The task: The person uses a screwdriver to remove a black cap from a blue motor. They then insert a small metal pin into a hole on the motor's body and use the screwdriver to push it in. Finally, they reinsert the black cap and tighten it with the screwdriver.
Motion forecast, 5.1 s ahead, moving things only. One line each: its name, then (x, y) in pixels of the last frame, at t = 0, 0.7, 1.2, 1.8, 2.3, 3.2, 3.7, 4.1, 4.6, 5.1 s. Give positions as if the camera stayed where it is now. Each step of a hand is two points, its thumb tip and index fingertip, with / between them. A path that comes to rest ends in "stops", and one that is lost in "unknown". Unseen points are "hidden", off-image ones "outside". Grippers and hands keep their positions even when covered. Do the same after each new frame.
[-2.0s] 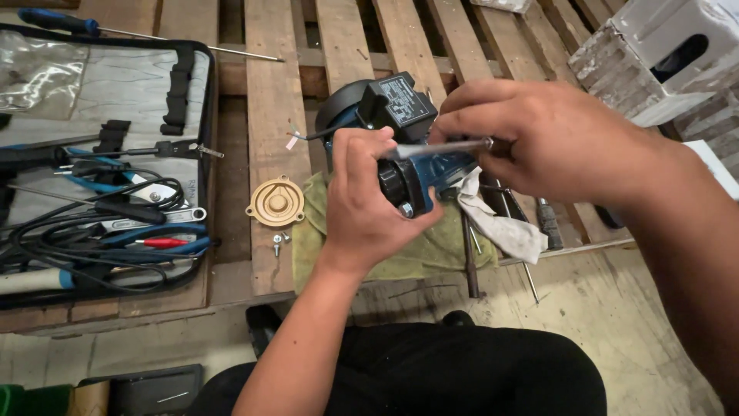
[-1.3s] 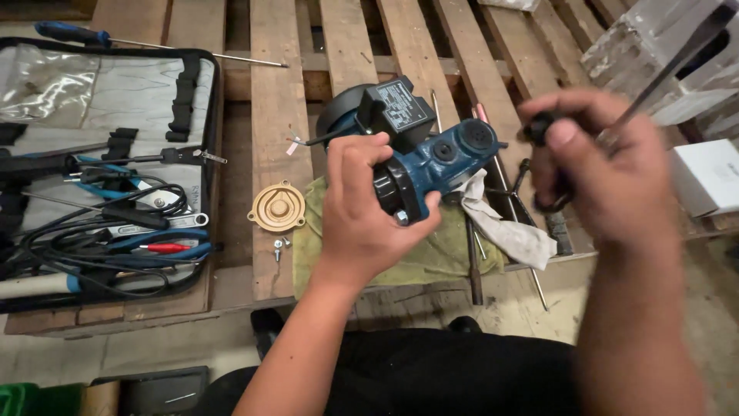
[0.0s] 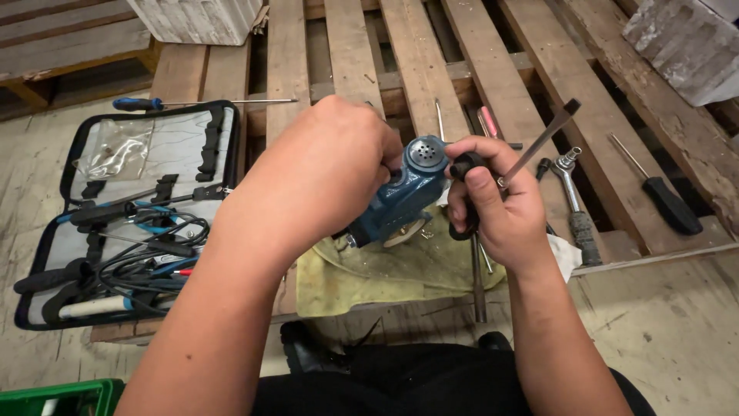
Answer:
flathead screwdriver with dark handle: (503, 181) (503, 180) (505, 188) (492, 237) (497, 249) (497, 261) (497, 272) (491, 266) (500, 263) (492, 283)
small black cap: (465, 166) (460, 165) (457, 173) (425, 231) (425, 250) (432, 265) (425, 252) (427, 254) (424, 247) (425, 259)
blue pump motor: (395, 187) (372, 169) (369, 167) (360, 172) stops
left hand: (363, 169)/(386, 180) (356, 198)/(357, 182) (394, 228)/(384, 209) (417, 254)/(401, 231) (402, 274)/(407, 255) (420, 290)/(412, 268) (404, 265)/(401, 261) (406, 267)/(408, 257) (402, 260)/(404, 247) (405, 276)/(405, 267)
right hand: (475, 172)/(452, 155) (466, 171)/(454, 146) (462, 177)/(453, 156) (437, 243)/(428, 208) (438, 266)/(429, 228) (438, 283)/(428, 243) (436, 270)/(423, 224) (431, 269)/(423, 232) (440, 262)/(426, 225) (433, 273)/(419, 232)

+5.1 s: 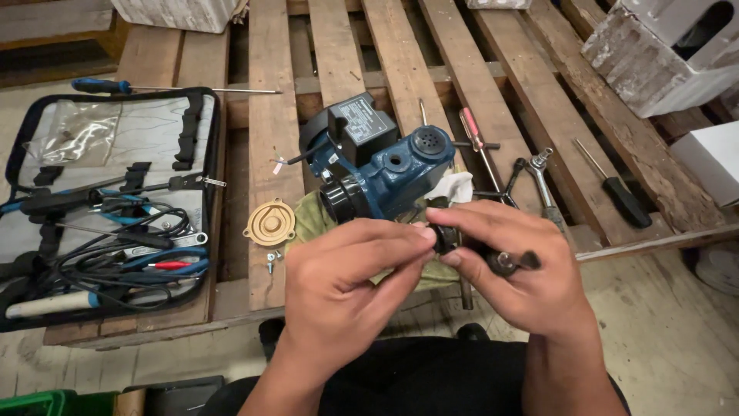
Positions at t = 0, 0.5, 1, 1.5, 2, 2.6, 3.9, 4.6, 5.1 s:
flathead screwdriver with dark handle: (507, 261) (513, 250) (516, 248) (507, 257) (521, 257) (511, 275) (513, 265) (506, 274) (512, 276)
small black cap: (446, 238) (453, 237) (447, 241) (445, 244) (446, 236) (442, 250) (436, 253) (435, 265) (437, 259)
left hand: (430, 253)/(432, 243) (441, 250)/(449, 232) (431, 252)/(433, 235) (434, 255)/(438, 253) (434, 250)/(439, 217) (434, 260)/(439, 227) (426, 268)/(440, 233) (421, 270)/(434, 249) (423, 267)/(437, 241)
right hand: (449, 253)/(435, 214) (457, 251)/(439, 220) (458, 252)/(431, 221) (449, 258)/(431, 223) (463, 242)/(440, 211) (452, 255)/(441, 221) (455, 252)/(445, 228) (449, 262)/(439, 240) (458, 260)/(448, 236)

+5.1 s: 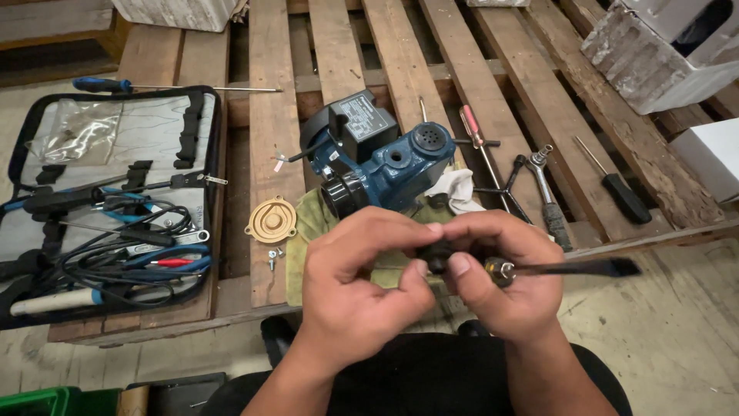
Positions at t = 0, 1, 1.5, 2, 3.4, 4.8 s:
flathead screwdriver with dark handle: (509, 270) (511, 268) (518, 265) (554, 208) (414, 235) (414, 235)
small black cap: (435, 255) (441, 252) (449, 262) (374, 244) (364, 216) hidden
left hand: (422, 263)/(435, 236) (427, 259)/(434, 234) (429, 268)/(451, 243) (368, 252)/(389, 213) (378, 221)/(373, 196) (388, 197)/(349, 172)
right hand: (456, 256)/(446, 232) (453, 261)/(449, 229) (460, 258)/(447, 235) (493, 212)/(496, 182) (480, 215)/(484, 207) (439, 169)/(429, 163)

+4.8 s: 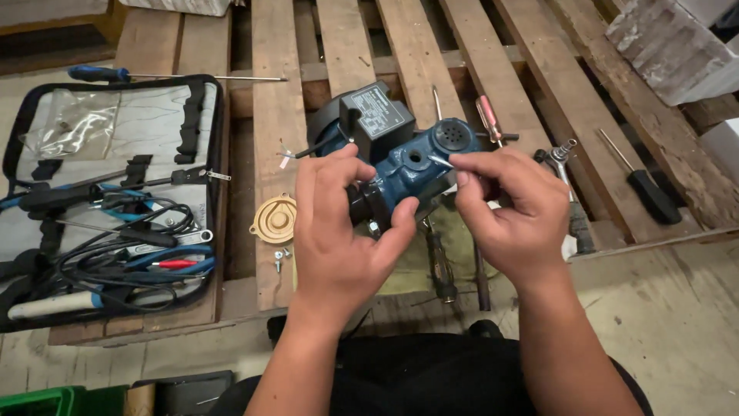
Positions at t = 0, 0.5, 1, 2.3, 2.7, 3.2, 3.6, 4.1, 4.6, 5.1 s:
small metal pin: (442, 162) (439, 170) (432, 176) (434, 174) (444, 163) (436, 172) (436, 171) (431, 178) (433, 171) (427, 169)
right hand: (463, 169)/(453, 162) (464, 175)/(451, 173) (457, 181)/(443, 176) (458, 181)/(446, 175) (466, 173)/(454, 166) (460, 177)/(448, 171) (460, 176)/(450, 170) (454, 179)/(442, 176) (457, 174)/(444, 169) (448, 179)/(437, 170)

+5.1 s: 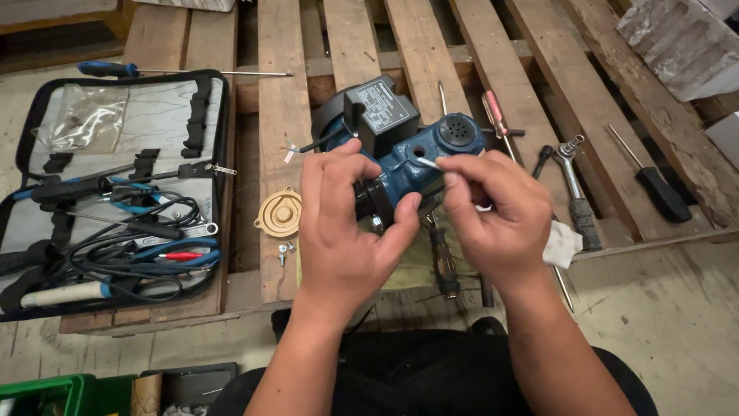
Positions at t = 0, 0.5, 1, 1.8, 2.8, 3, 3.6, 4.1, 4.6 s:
small metal pin: (430, 163) (424, 160) (441, 168) (436, 164) (426, 146) stops
right hand: (451, 173)/(440, 164) (443, 176)/(432, 166) (467, 172)/(454, 166) (463, 171)/(449, 165) (450, 146)/(439, 144) stops

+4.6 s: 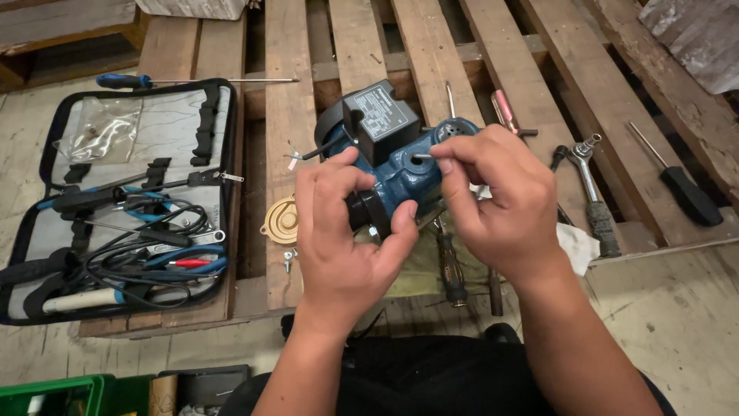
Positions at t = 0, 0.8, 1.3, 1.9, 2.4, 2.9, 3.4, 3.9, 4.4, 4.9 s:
small metal pin: (423, 156) (426, 153) (455, 145) (447, 154) (438, 151) (450, 166) (450, 163) (440, 164) (435, 163) (430, 166)
right hand: (448, 157)/(435, 153) (447, 157)/(437, 152) (476, 147)/(472, 140) (469, 158)/(456, 142) (456, 159)/(444, 147) (471, 160)/(460, 155) (474, 158)/(459, 154) (464, 161)/(453, 154) (460, 162)/(447, 156) (455, 170)/(439, 163)

